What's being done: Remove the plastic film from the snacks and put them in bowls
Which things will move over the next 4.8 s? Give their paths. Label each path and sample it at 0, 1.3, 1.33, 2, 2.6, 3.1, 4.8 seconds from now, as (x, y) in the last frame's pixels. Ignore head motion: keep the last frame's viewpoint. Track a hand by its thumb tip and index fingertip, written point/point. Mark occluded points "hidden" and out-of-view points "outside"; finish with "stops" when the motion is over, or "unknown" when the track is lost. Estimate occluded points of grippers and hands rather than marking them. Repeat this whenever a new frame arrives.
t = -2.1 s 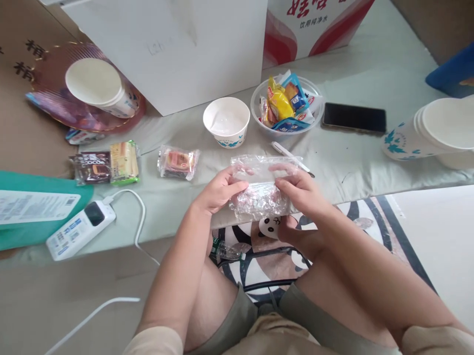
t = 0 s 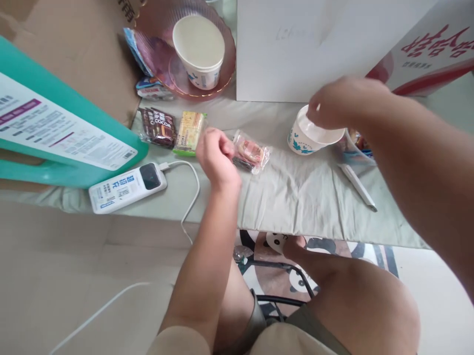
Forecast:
clear plastic film: hidden hidden hidden hidden hidden (338, 184) (336, 211)
pink and brown snack packet: (250, 153) (298, 167) (298, 167) (311, 191) (312, 178) (314, 179) (311, 195)
white utility knife: (358, 186) (344, 178) (344, 178) (378, 198) (363, 181) hidden (345, 192)
left hand: (215, 123)/(218, 149) (338, 177)/(323, 165) (337, 177)/(323, 165) (344, 182)/(335, 180) (335, 171)/(328, 171) (336, 178)/(328, 159) (347, 213)/(330, 196)
right hand: (304, 107)/(309, 116) (356, 190)/(350, 185) (355, 191)/(348, 187) (375, 201)/(360, 203) (364, 188)/(359, 187) (348, 199)/(342, 199) (357, 222)/(356, 205)

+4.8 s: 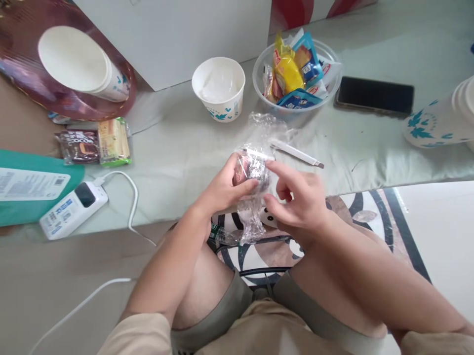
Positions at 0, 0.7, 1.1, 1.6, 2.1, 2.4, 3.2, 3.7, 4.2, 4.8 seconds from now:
clear plastic film: (256, 182) (249, 162) (231, 166) (224, 155) (229, 151) (224, 154) (221, 156) (222, 155) (219, 157) (218, 160)
pink and brown snack packet: (252, 170) (247, 168) (246, 166) (264, 161) (371, 28) (309, 36) (300, 47) (304, 40) (300, 57) (301, 59)
left hand: (262, 182)/(251, 168) (237, 171)/(234, 172) (210, 159)/(206, 165) (164, 143)/(166, 142) (178, 138)/(174, 141) (174, 139)/(170, 142) (176, 140)/(171, 144) (176, 137)/(171, 142) stops
right hand: (267, 189)/(255, 173) (279, 175)/(268, 177) (247, 163)/(253, 163) (257, 155)/(249, 153) (327, 55)/(331, 57) (300, 76)/outside (307, 44)/(295, 30) (264, 82)/(268, 51) (316, 59)/(337, 25) (342, 30)/(347, 17)

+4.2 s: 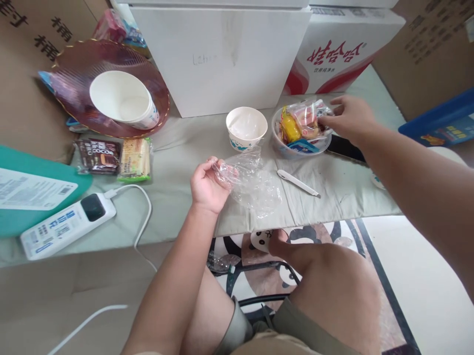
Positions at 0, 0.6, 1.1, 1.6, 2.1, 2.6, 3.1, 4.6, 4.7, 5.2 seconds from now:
clear plastic film: (250, 181) (251, 184) (242, 215) (273, 204) (273, 194) (264, 194) (267, 188) (271, 202) (271, 201) (266, 201)
left hand: (215, 158)/(212, 165) (218, 158)/(215, 165) (217, 166)/(215, 176) (247, 203)/(253, 174) (244, 171)/(241, 176) (249, 178)/(244, 176) (241, 177)/(239, 170) (217, 171)/(207, 176) (217, 171)/(208, 178) (212, 173)/(208, 185)
right hand: (320, 122)/(332, 105) (343, 114)/(345, 108) (266, 188)/(268, 189) (311, 169)/(311, 173) (314, 170)/(319, 162) (289, 191)/(283, 181) (306, 184)/(294, 180) (314, 184)/(315, 193) (319, 184)/(320, 192) (309, 184)/(312, 190)

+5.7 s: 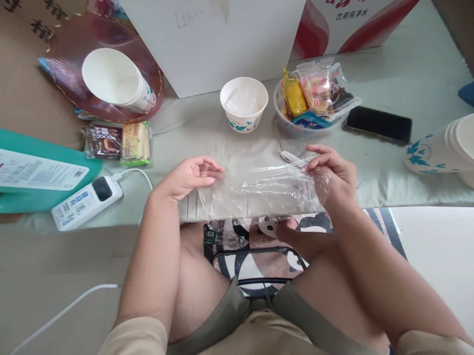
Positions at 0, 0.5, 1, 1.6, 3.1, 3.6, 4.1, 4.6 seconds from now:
clear plastic film: (250, 191) (244, 195) (247, 174) (274, 182) (247, 210) (258, 186) (260, 188) (259, 192)
left hand: (218, 184)/(216, 171) (226, 187)/(221, 181) (225, 171)/(214, 173) (253, 196)/(245, 170) (237, 192)/(237, 184) (247, 177)/(248, 174) (236, 174)/(237, 177) (239, 185)/(246, 175)

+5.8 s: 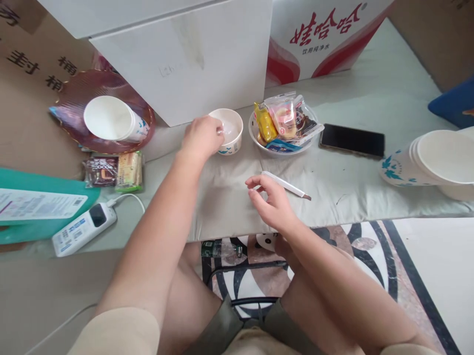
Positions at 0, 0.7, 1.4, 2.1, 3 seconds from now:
clear plastic film: (227, 128) (230, 113) stops
clear plastic bowl of snacks: (281, 128) (281, 128) (298, 111) (367, 71) (399, 13)
left hand: (218, 133)/(222, 135) (238, 142)/(235, 140) (283, 132)/(273, 128) (350, 87)/(344, 82) (325, 91)/(327, 94)
right hand: (250, 192)/(245, 187) (283, 161)/(281, 152) (295, 139)/(297, 136) (354, 96)/(382, 103) (327, 89)/(323, 75)

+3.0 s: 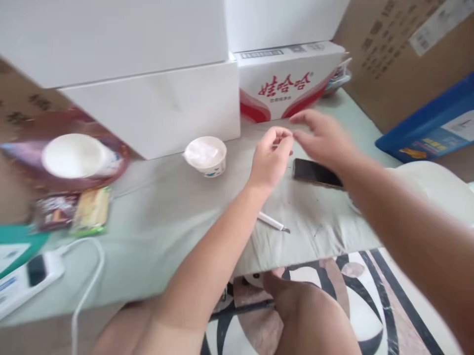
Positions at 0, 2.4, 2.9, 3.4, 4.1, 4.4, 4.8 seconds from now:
pink scalloped plastic dish: (67, 153) hidden (171, 180) (171, 180) (171, 180) (171, 180) (164, 179)
short stack of white paper bowls: (78, 157) (78, 157) (173, 184) (416, 162) (393, 189) stops
white paper bowl with blue leaf print: (206, 157) (206, 157) (206, 157) (206, 157) (206, 157) (206, 157) (217, 154)
right hand: (291, 137)/(286, 125) (211, 200)/(216, 173) (219, 188)/(220, 176) (257, 187)/(252, 185) (265, 187)/(261, 184) (223, 196)/(221, 185) (220, 176)/(218, 172)

